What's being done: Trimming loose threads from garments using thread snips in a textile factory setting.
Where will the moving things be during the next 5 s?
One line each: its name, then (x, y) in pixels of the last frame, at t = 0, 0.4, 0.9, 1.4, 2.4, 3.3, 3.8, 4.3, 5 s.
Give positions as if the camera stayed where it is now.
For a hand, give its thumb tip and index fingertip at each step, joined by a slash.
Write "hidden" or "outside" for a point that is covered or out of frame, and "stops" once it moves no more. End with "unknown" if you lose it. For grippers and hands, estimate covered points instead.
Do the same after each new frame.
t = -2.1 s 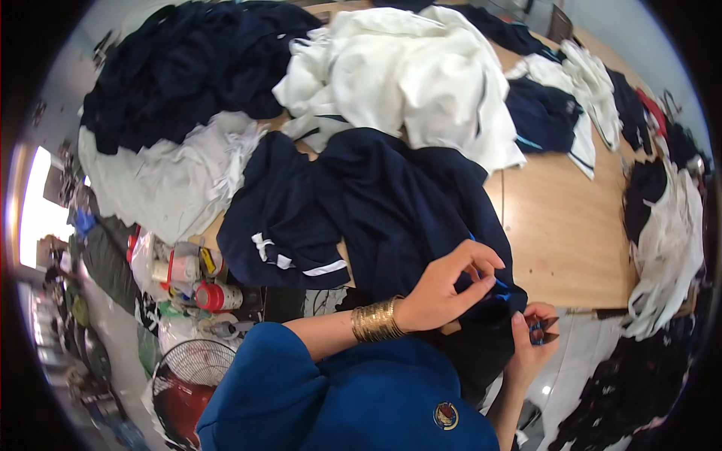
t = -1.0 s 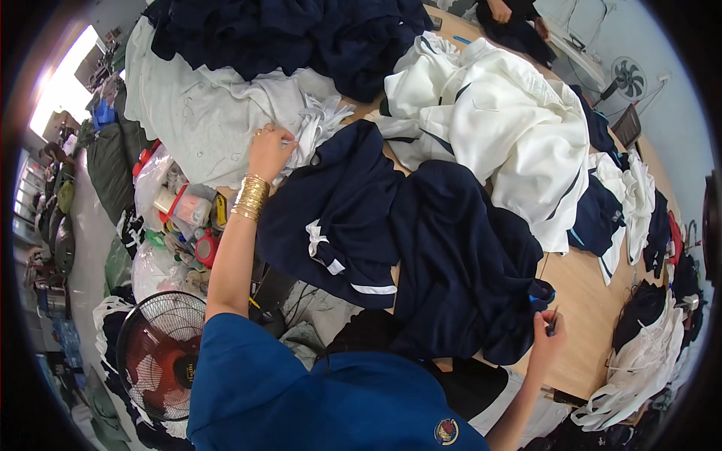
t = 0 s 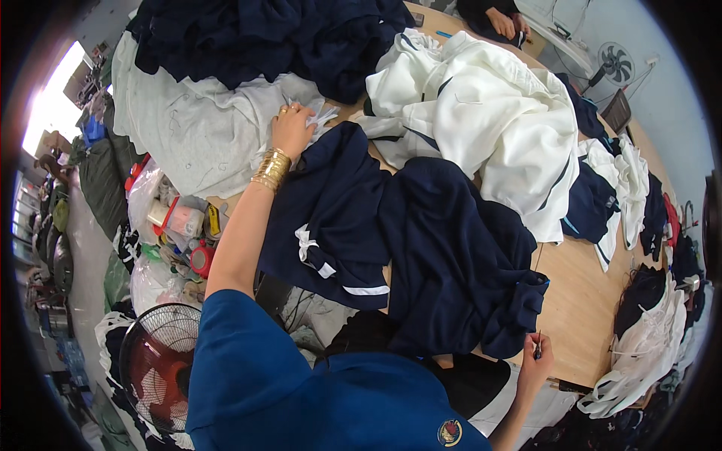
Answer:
blue thread snips: (538, 347) (536, 355) (531, 355) (537, 349) (567, 318) stops
navy shorts with bright blue stripe: (457, 259) (457, 259) (457, 259) (457, 259) (457, 259) (506, 292) (506, 292) (508, 289) (493, 276)
white fabric strip: hidden (314, 103) (292, 104) (313, 100) (564, 374) (556, 378) (546, 371) (549, 361) hidden
left hand: (307, 124)/(310, 118) (308, 103)/(309, 103) (298, 107)/(295, 100) (318, 84)/(324, 88) (510, 277)/(499, 280) (541, 350)/(536, 351) (531, 355)/(529, 351) (527, 345)/(539, 329) (543, 303)/(530, 308)
right hand: (530, 337)/(531, 339) (529, 346)/(529, 348) (524, 346)/(524, 347) (529, 341)/(531, 341) (557, 368)/(550, 357) (550, 374)/(553, 369) (540, 366)/(549, 368) (543, 363)/(553, 353) (532, 320)/(529, 315)

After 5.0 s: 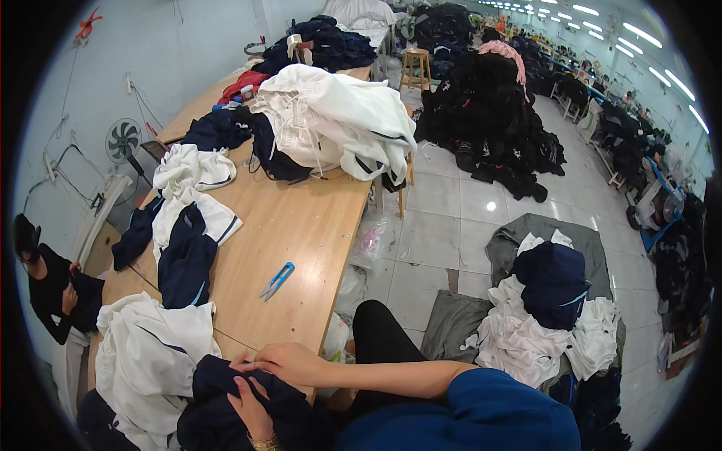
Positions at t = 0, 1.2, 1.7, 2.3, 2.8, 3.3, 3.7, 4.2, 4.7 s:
navy shorts with bright blue stripe: (235, 406) (247, 399) (254, 397) (245, 410) (254, 417) (257, 410) (244, 408) (243, 408) (241, 417)
white fabric strip: hidden hidden hidden hidden (311, 351) (302, 354) (293, 349) (289, 363) (290, 361)
left hand: (233, 372)/(248, 372) (261, 369)/(266, 370) (265, 368)/(255, 370) (290, 364)/(290, 362) (291, 361)/(287, 363) (277, 330)/(275, 337) (290, 351)/(285, 351) (296, 370)/(290, 365) (291, 365)/(296, 361)
right hand: (259, 366)/(261, 362) (264, 355)/(266, 360) (287, 378)/(297, 367) (295, 354)/(297, 357) (302, 352)/(305, 360) (295, 355)/(301, 359) (299, 347)/(306, 356) (295, 350)/(301, 355) (294, 361)/(303, 362)

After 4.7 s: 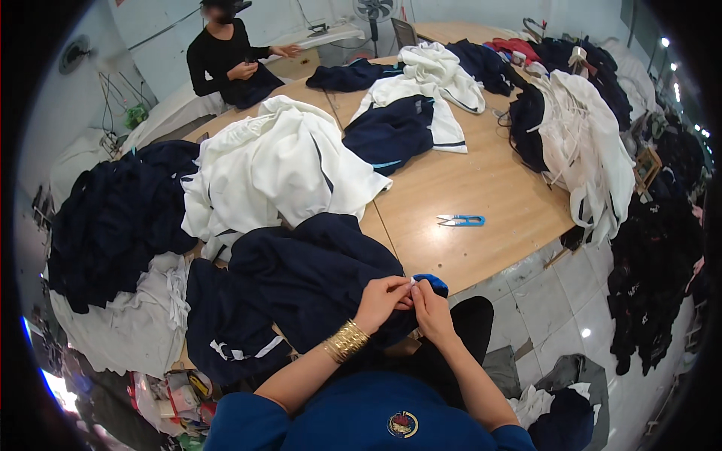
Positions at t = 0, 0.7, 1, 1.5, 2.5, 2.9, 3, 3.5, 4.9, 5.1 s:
navy shorts with bright blue stripe: (316, 276) (313, 275) (314, 276) (313, 277) (312, 274) (306, 272) stops
white fabric strip: (412, 282) (416, 289) (415, 289) (419, 294) (428, 299) (412, 308) (414, 308) (411, 290) (414, 298) (415, 300)
left hand: (409, 285)/(413, 286) (413, 297)/(413, 295) (412, 297)/(411, 296) (412, 295)/(411, 289) (403, 307)/(400, 314) (412, 306)/(415, 303) (414, 312)/(417, 308) (406, 304)/(403, 307) (408, 300)/(414, 304) (409, 300)/(409, 301)
right hand: (417, 285)/(419, 292) (426, 293)/(422, 287) (422, 300)/(422, 295) (422, 298)/(424, 292) (457, 280)/(456, 292) (412, 303)/(417, 306) (416, 298)/(417, 307) (416, 310)/(416, 304) (417, 305)/(420, 300) (422, 304)/(426, 301)

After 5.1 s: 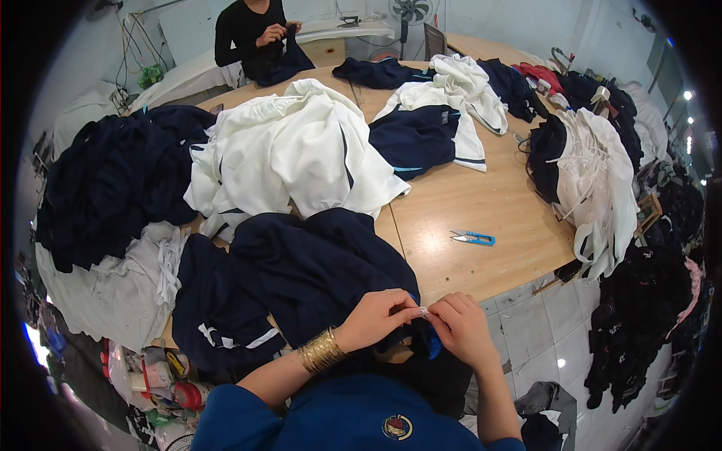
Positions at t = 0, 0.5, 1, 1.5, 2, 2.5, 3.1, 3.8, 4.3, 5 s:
blue thread snips: (474, 238) (474, 238) (474, 238) (474, 238) (474, 238) (474, 238) (474, 238) (467, 238) (475, 230) (520, 291)
navy shorts with bright blue stripe: (318, 271) (316, 269) (311, 269) (335, 266) (406, 310) (397, 329) (131, 285) (251, 288) stops
white fabric strip: (423, 311) (418, 315) (397, 283) (462, 287) (570, 288) (401, 321) (169, 306) hidden hidden hidden
navy shorts with light blue stripe: (413, 140) (413, 140) (413, 140) (413, 140) (413, 140) (413, 140) (413, 140) (413, 140) (420, 137) (410, 187)
left hand: (418, 311)/(416, 312) (416, 324)/(421, 301) (410, 300)/(401, 293) (421, 313)/(425, 267) (390, 329)/(401, 292) (312, 388)/(326, 371) (135, 276)/(129, 253) (342, 218)/(351, 207) (405, 154)/(404, 139) (313, 121)/(322, 116)
right hand: (430, 317)/(434, 315) (434, 313)/(434, 309) (429, 293)/(430, 269) (424, 295)/(421, 280) (530, 317)/(482, 274) (571, 180)/(508, 155) (217, 329)/(186, 291) (470, 248)/(475, 232) (471, 238)/(476, 236) (509, 288)/(511, 290)

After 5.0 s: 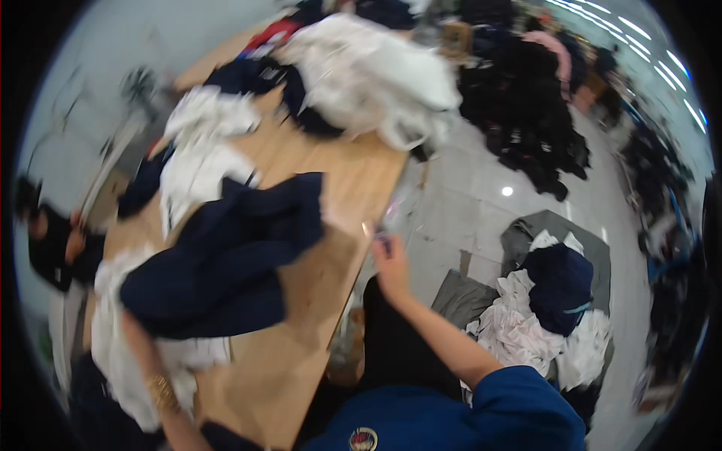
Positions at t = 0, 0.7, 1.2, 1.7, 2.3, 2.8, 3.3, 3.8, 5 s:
blue thread snips: (380, 239) (392, 278) (345, 310) (360, 309) (340, 318) (335, 292) (337, 254) (362, 232) (321, 292)
navy shorts with light blue stripe: (226, 259) (277, 306) (275, 305) (275, 305) (275, 305) (275, 305) (277, 301) (260, 327) (269, 322)
left hand: (129, 298)/(131, 284) (221, 353)/(216, 343) (274, 329)/(267, 320) (242, 321)/(245, 321) (297, 357)/(300, 348) (262, 325)/(244, 309) (209, 312)/(222, 308) (171, 366)/(177, 354) (233, 359)/(220, 342)
right hand: (371, 244)/(376, 242) (384, 277)/(385, 277) (342, 304)/(340, 301) (359, 305)/(356, 302) (343, 316)/(339, 306) (336, 298)/(337, 277) (347, 267)/(350, 239) (365, 241)/(362, 234) (319, 295)/(307, 273)

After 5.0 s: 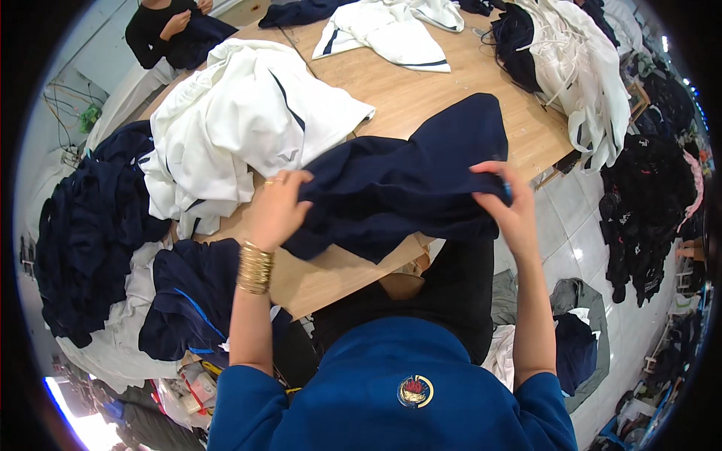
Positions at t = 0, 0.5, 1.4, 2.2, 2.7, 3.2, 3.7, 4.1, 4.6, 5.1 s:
blue thread snips: (508, 189) (534, 161) (508, 140) (622, 187) (628, 185) (643, 201) (626, 224) (564, 268) (537, 279) (537, 279)
navy shorts with light blue stripe: (395, 186) (396, 185) (441, 206) (455, 182) (452, 189) (466, 231) (513, 266) (486, 266) stops
left hand: (315, 200)/(315, 175) (317, 141)/(330, 145) (448, 158)/(438, 155) (242, 101)/(262, 88) (228, 107)/(250, 95) (324, 171)/(331, 171) (517, 266)/(513, 266) (512, 251)/(510, 257) (515, 258)/(511, 258) (514, 262)/(511, 259)
right hand: (476, 193)/(480, 167) (527, 170)/(523, 154) (509, 163)/(507, 153) (603, 202)/(603, 194) (606, 207)/(608, 193) (621, 231)/(612, 203) (601, 249)/(599, 232) (548, 270)/(562, 257) (530, 283)/(543, 277) (529, 282)/(543, 277)

